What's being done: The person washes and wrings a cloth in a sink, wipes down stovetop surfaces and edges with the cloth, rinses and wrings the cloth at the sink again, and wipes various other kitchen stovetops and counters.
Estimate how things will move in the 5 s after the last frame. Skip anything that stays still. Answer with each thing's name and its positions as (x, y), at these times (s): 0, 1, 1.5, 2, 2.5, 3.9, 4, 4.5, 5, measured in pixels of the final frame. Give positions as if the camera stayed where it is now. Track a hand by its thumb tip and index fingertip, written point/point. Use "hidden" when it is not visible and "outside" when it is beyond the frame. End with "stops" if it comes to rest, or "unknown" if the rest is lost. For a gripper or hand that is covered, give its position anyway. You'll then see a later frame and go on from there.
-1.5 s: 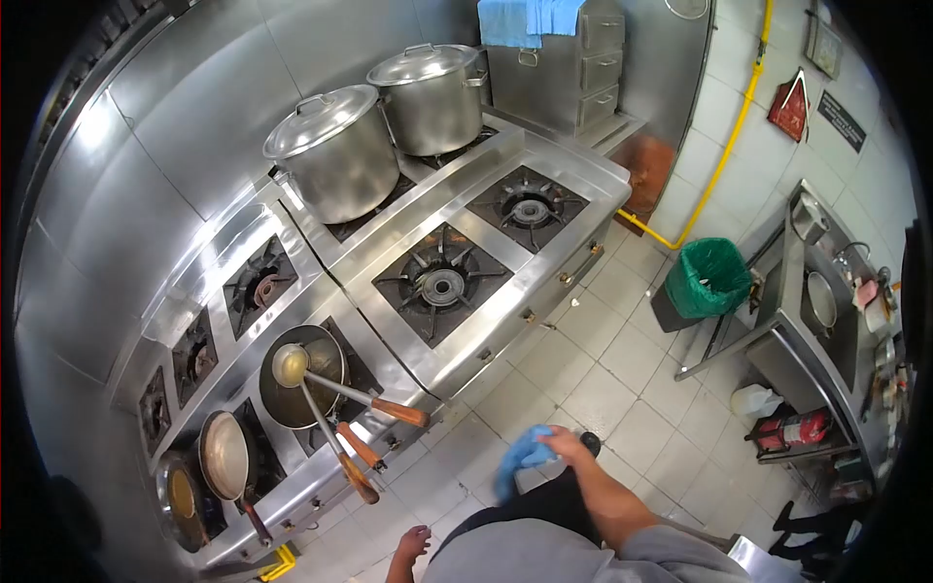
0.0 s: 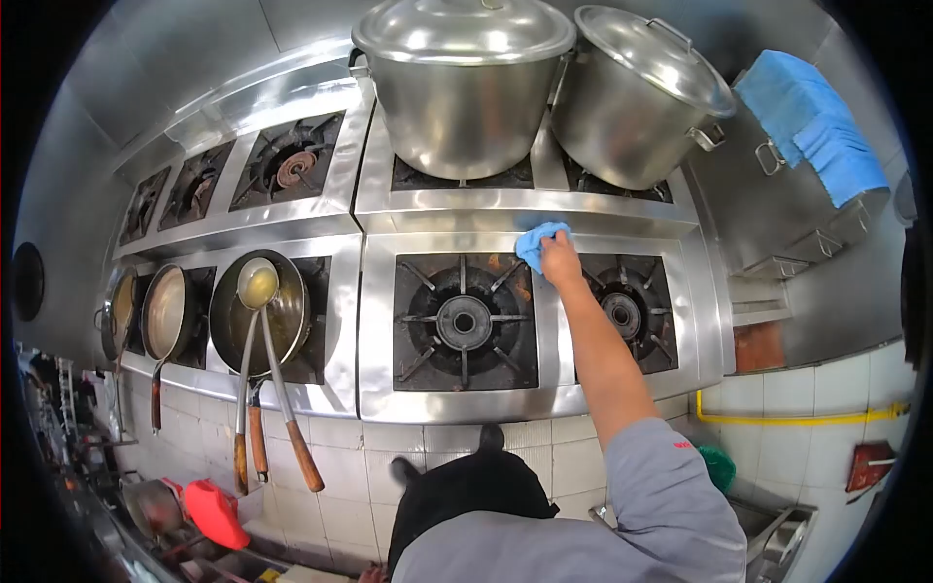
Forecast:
blue cloth: (538, 243) (462, 425) (430, 424) (581, 416) (676, 398) (543, 566) (567, 574) (596, 579) outside
left hand: (378, 568)/(374, 563) (384, 576)/(383, 570) (386, 581)/(386, 577) unknown
right hand: (544, 249)/(545, 236) (463, 429)/(462, 423) (440, 433)/(431, 420) unknown

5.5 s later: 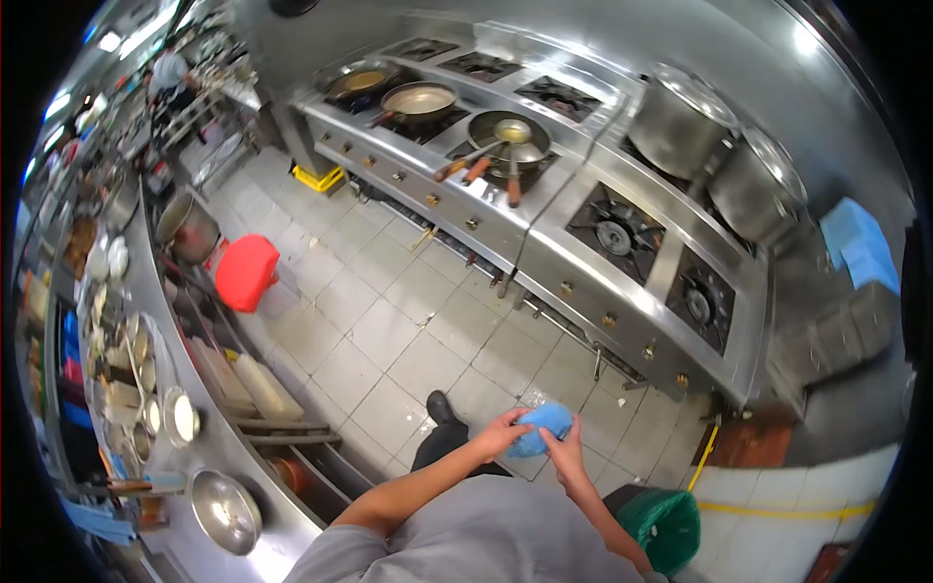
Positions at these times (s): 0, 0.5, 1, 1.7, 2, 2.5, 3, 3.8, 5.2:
blue cloth: (539, 429) (489, 292) (504, 244) (492, 227) (494, 239) (471, 238) (497, 246) (518, 249) (434, 191)
left hand: (533, 423)/(534, 412) (436, 363)/(436, 362) (469, 417)/(459, 415) (476, 418)/(466, 418) unknown
right hand: (540, 429)/(566, 412) (500, 294)/(490, 275) (511, 258)/(503, 248) (496, 238)/(492, 231) (499, 249)/(493, 241) (471, 248)/(470, 239) (504, 250)/(494, 238) (522, 244)/(524, 245) (439, 186)/(440, 183)

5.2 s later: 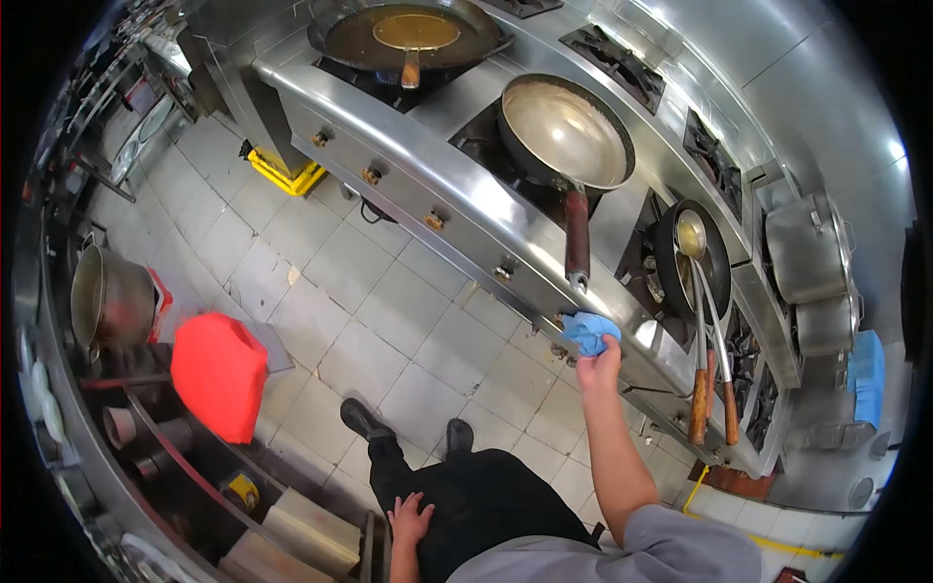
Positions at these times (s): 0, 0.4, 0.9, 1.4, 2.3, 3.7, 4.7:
blue cloth: (589, 332) (488, 247) (473, 276) (466, 244) (401, 194) (431, 212) (431, 231)
left hand: (433, 504)/(420, 491) (386, 485)/(378, 470) (343, 467)/(338, 452) (348, 453)/(343, 439) (288, 389)/(288, 376) unknown
right hand: (600, 328)/(598, 317) (505, 248)/(501, 235) (486, 269)/(490, 265) (484, 247)/(484, 236) (416, 194)/(415, 184) (442, 205)/(445, 201) (450, 227)/(439, 216)

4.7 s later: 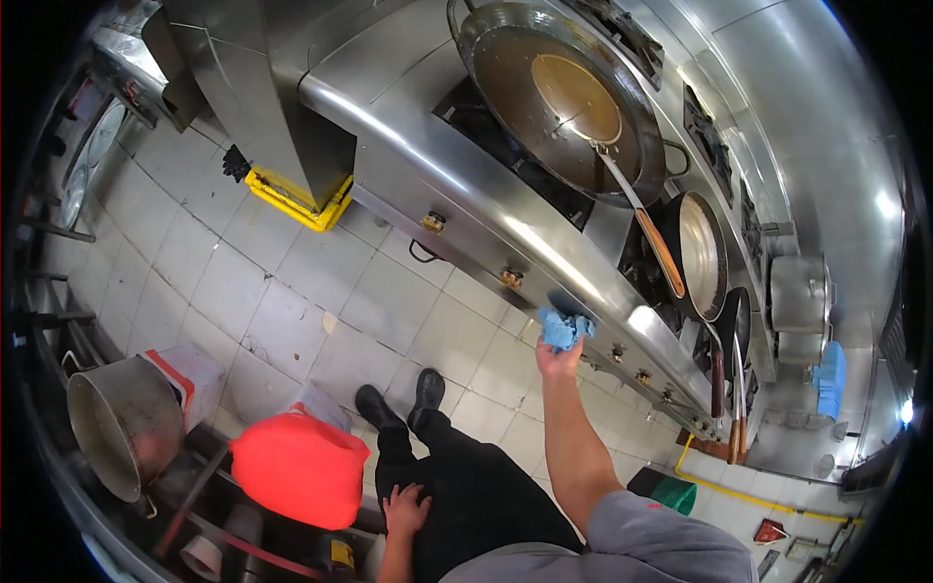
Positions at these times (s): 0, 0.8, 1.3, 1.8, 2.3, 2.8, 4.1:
blue cloth: (563, 328) (564, 323) (483, 283) (486, 240) (338, 162) (408, 244) (603, 373)
right hand: (581, 325)/(572, 314) (578, 319)/(578, 311) (492, 283)/(494, 269) (478, 243)/(489, 220) (342, 180)/(333, 160) (408, 254)/(405, 243) (606, 376)/(605, 373)

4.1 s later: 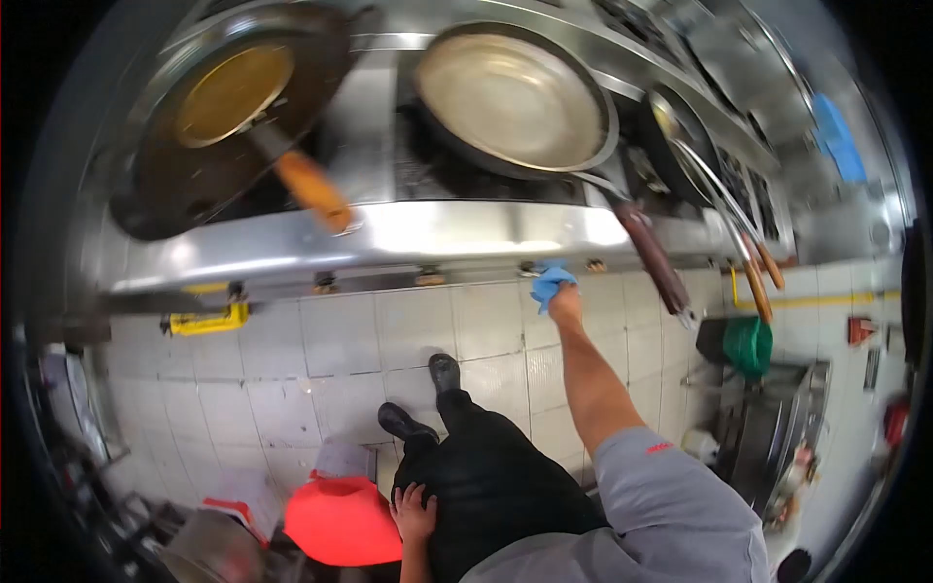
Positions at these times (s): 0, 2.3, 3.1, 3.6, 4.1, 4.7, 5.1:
blue cloth: (551, 284) hidden (789, 455) (821, 420) (824, 428) (820, 422) (815, 440)

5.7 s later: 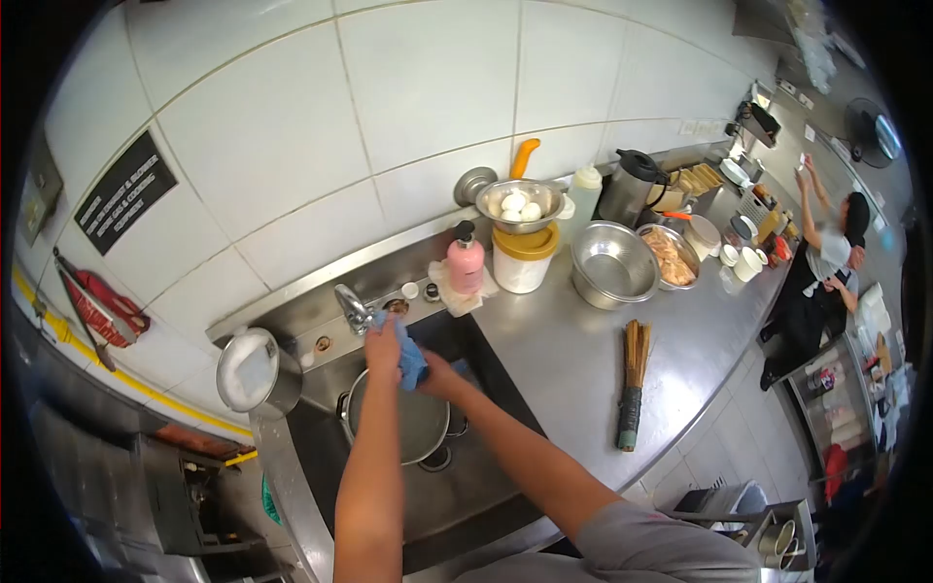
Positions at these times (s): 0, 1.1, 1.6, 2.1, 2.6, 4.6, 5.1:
blue cloth: (404, 354) (394, 356) (394, 358) (401, 345) (378, 350) (404, 533) (355, 552)
left hand: (392, 316)/(396, 320) (375, 335)/(365, 330) (386, 349)/(401, 339) (438, 376)/(430, 369) (412, 376)/(405, 367) (420, 546)/(413, 533) (374, 563)/(365, 549)
right hand: (410, 382)/(413, 344) (387, 329)/(385, 328) (377, 351)/(367, 317) (377, 348)/(379, 353) (363, 353)/(367, 341) (353, 325)/(357, 326) (376, 327)/(382, 323)

